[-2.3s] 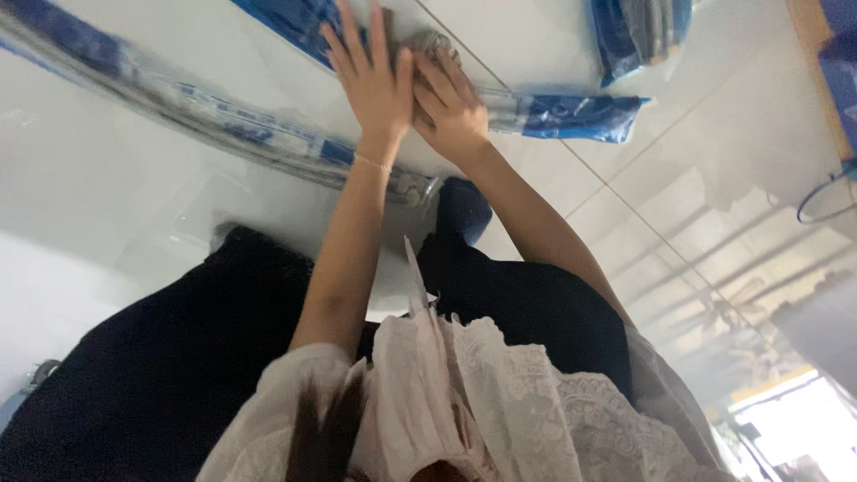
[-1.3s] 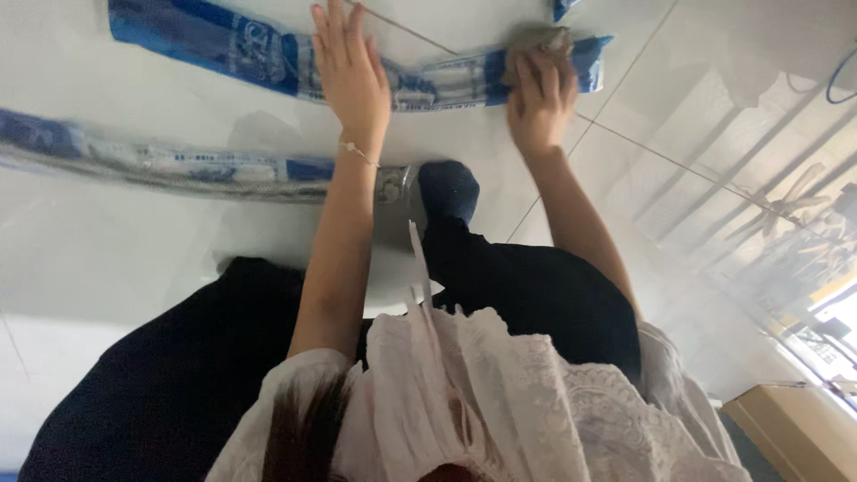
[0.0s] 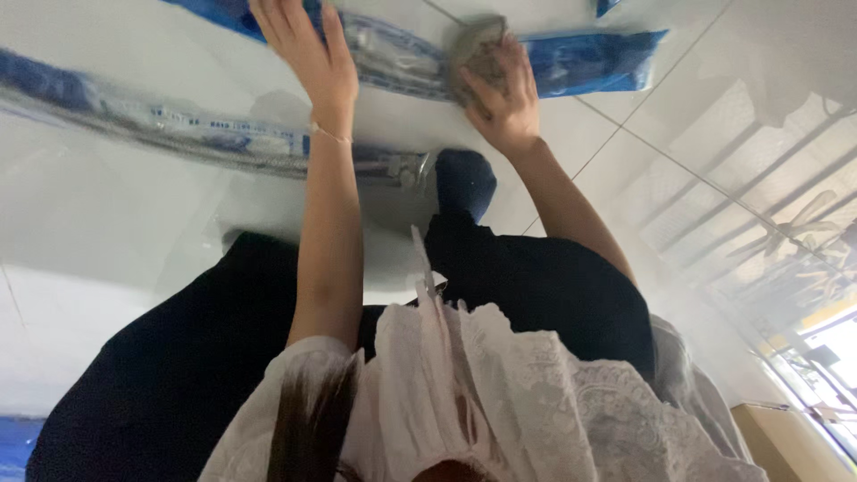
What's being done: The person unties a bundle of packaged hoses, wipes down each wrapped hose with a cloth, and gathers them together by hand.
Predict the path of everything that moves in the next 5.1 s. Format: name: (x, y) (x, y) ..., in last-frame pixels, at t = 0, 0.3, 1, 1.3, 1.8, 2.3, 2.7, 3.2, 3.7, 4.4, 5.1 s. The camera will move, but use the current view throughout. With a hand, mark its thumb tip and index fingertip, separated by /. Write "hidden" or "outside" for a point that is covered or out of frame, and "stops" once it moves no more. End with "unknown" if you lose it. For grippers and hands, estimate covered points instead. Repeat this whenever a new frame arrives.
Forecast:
grey-brown cleaning cloth: (477, 51) (396, 32) (412, 58) (303, 8) (339, 3) (368, 32) outside (443, 78) (409, 48) (401, 63) (440, 63)
braided hoses in blue plastic sleeve: (395, 60) (431, 72) (430, 84) (419, 65) (412, 47) (404, 39) (411, 38) (429, 71) (432, 74) (443, 90) (386, 77)
left hand: (335, 13)/outside (352, 21)/outside unknown
right hand: (466, 101)/(463, 71) (398, 90)/(379, 67) (415, 102)/(408, 72) (315, 56)/(283, 9) (363, 48)/(337, 4) (387, 66)/(371, 31) (314, 22)/outside (440, 118)/(422, 100) (394, 80)/(384, 53) (408, 98)/(389, 62) (444, 105)/(449, 70)

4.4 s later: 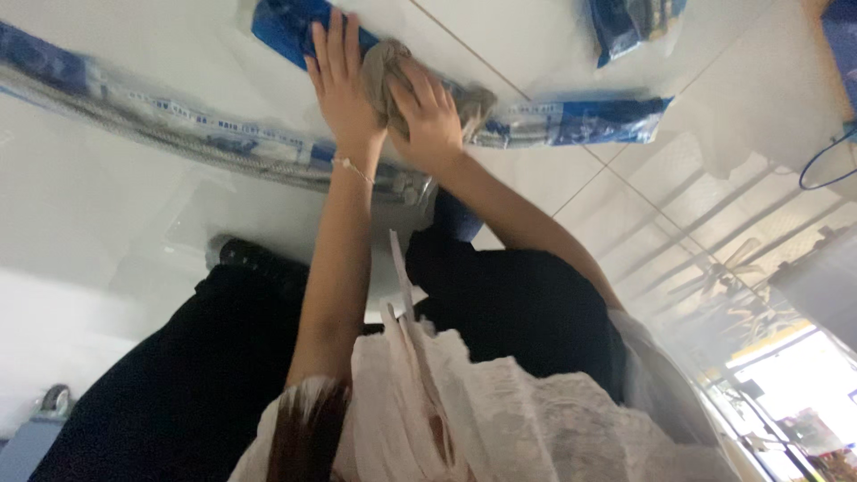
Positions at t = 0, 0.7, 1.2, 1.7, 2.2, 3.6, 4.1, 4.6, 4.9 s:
grey-brown cleaning cloth: (408, 87) (446, 88) (550, 106) (523, 99) (535, 71) (585, 40) (418, 28) (412, 35) (372, 19)
braided hoses in blue plastic sleeve: (449, 114) (394, 99) (365, 77) (360, 79) (423, 70) (421, 54) (417, 28) (415, 20) (427, 13)
left hand: (379, 55)/(351, 13) (362, 49)/(324, 14) (388, 69)/(376, 31) (375, 62)/(363, 27) (433, 110)/(428, 62) (469, 34)/(442, 38) (262, 42)/outside (261, 65)/(221, 12) (263, 56)/(229, 5)
right hand: (413, 120)/(398, 86) (448, 127)/(456, 96) (528, 131)/(544, 106) (512, 126)/(523, 103) (515, 104)/(532, 66) (577, 58)/(596, 27) (408, 57)/(400, 18) (413, 71)/(396, 58) (354, 56)/(342, 3)

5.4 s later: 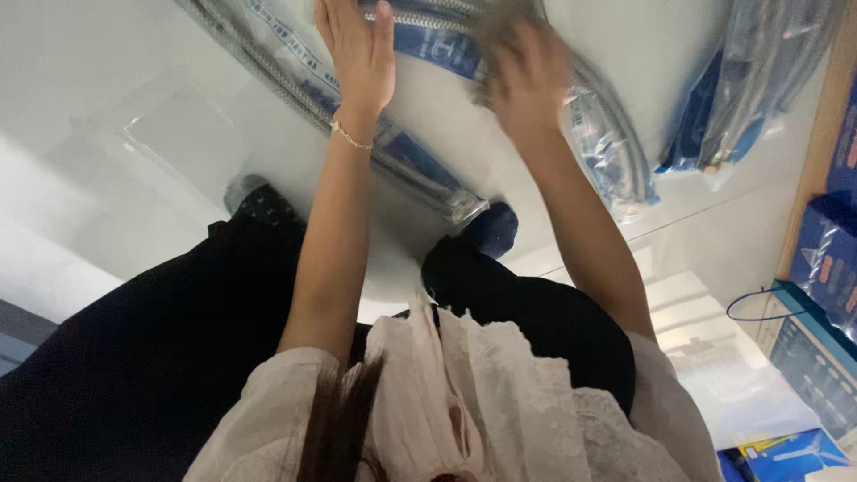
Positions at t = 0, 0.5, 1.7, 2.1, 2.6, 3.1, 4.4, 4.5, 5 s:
grey-brown cleaning cloth: (506, 40) (481, 36) (597, 136) (577, 79) (619, 186) (587, 136) (596, 171) (579, 141) (537, 130)
braided hoses in blue plastic sleeve: (516, 51) (513, 67) (510, 72) (511, 83) (485, 90) (466, 88) (475, 47) (460, 33) (458, 32)
left hand: (384, 11)/outside (397, 15)/outside (493, 61)/(475, 6) (527, 88)/(525, 39) (516, 109)/(519, 64) (536, 128)/(541, 86) (465, 65)/(438, 28) (454, 67)/(410, 45) (414, 6)/(406, 4)
right hand: (496, 77)/(495, 45) (423, 68)/outside (573, 157)/(584, 131) (557, 126)/(572, 92) (598, 200)/(620, 175) (557, 164)/(566, 136) (587, 164)/(601, 156) (562, 132)/(586, 126) (512, 103)/(532, 83)

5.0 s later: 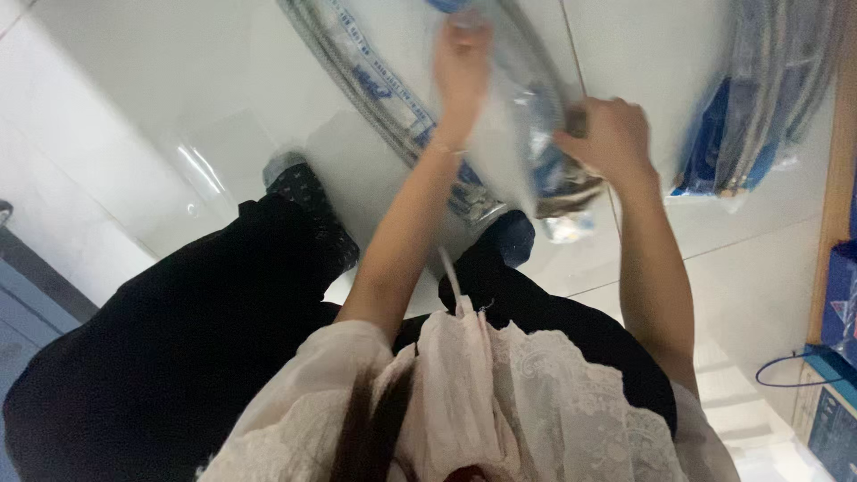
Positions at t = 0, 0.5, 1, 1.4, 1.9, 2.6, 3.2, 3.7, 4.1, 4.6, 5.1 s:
grey-brown cleaning cloth: (573, 167) (555, 152) (715, 130) (657, 176) (623, 192) (599, 156) (598, 111) (656, 262) (645, 193) (700, 248) (623, 156)
braided hoses in blue plastic sleeve: (516, 60) (444, 34) (393, 105) stops
braided hoses in blue plastic sleeve: (743, 80) (743, 80) (854, 89) (727, 80) (638, 94) (580, 130) (598, 131) (598, 140) (603, 150) (629, 151) (605, 150)
left hand: (480, 28)/(473, 26) (422, 16)/outside (596, 48)/(585, 10) (637, 87)/(625, 42) (605, 93)/(589, 111) (561, 98)/(557, 56) (586, 122)/(577, 75) (592, 127)/(579, 76) (626, 193)/(641, 157) (615, 162)/(627, 122) (576, 119)/(571, 75)
right hand: (555, 136)/(578, 121) (553, 105)/(569, 83) (787, 113)/(807, 107) (691, 174)/(692, 175) (658, 186)/(671, 173) (584, 177)/(599, 159) (571, 143)/(588, 118) (649, 270)/(669, 256) (628, 213)/(645, 189) (692, 264)/(717, 239) (597, 184)/(613, 162)

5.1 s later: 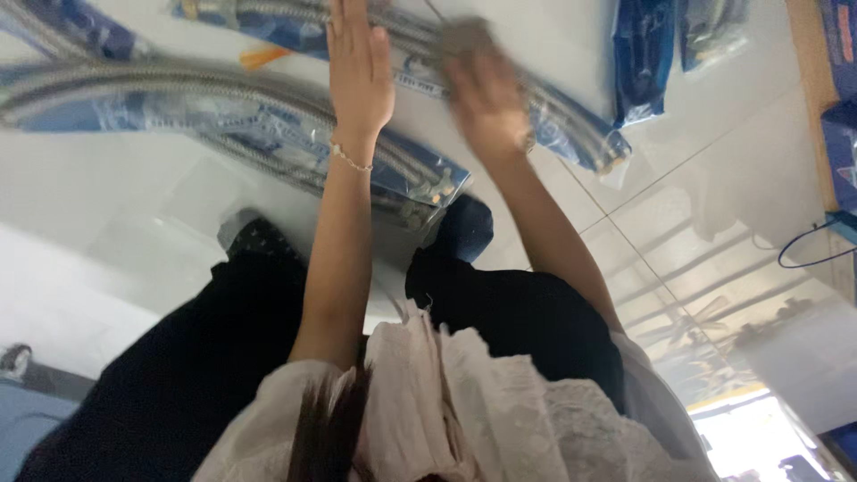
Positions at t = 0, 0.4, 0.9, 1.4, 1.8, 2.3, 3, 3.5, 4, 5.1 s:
grey-brown cleaning cloth: (466, 51) (485, 57) (382, 0) outside outside (392, 48) (524, 96) (518, 85) (462, 94) (493, 112)
braided hoses in blue plastic sleeve: (395, 51) (382, 36) (374, 4) outside (350, 1) (364, 14) (369, 30) (343, 32) (325, 42) (364, 45)
left hand: (378, 33)/outside (325, 19)/outside outside outside outside (298, 10)/outside (354, 16)/outside (416, 62)/(396, 15) (424, 79)/(418, 26) (363, 63)/(371, 35)
right hand: (460, 92)/(456, 61) (474, 81)/(481, 45) (383, 48)/(375, 19) outside (359, 39)/outside (303, 18)/outside (514, 126)/(517, 91) (511, 107)/(510, 77) (433, 99)/(439, 69) (455, 106)/(459, 85)

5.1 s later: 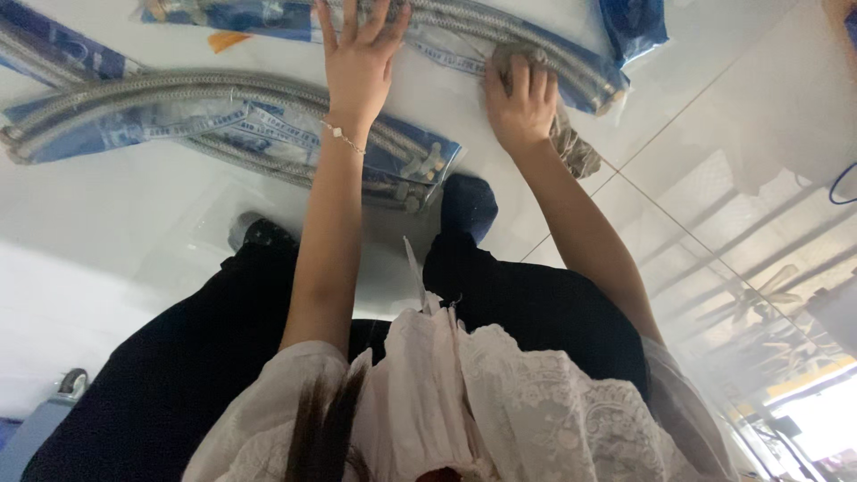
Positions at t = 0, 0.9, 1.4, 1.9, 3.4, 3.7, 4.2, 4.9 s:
grey-brown cleaning cloth: (529, 87) (538, 127) (445, 52) (552, 86) (594, 105) (569, 89) (441, 36) (401, 43)
braided hoses in blue plastic sleeve: (395, 20) (403, 37) (418, 19) (418, 27) (418, 26) (417, 29) (426, 10) (427, 46)
left hand: (393, 40)/(404, 8) (414, 24)/(402, 22) (369, 20)/outside (392, 23)/outside (457, 55)/(453, 16) (456, 54)/(447, 15) (384, 18)/outside (338, 27)/outside
right hand: (489, 82)/(494, 59) (515, 74)/(517, 73) (393, 23)/outside (541, 101)/(540, 71) (581, 124)/(587, 93) (565, 100)/(574, 75) (409, 48)/(406, 5) (356, 51)/outside

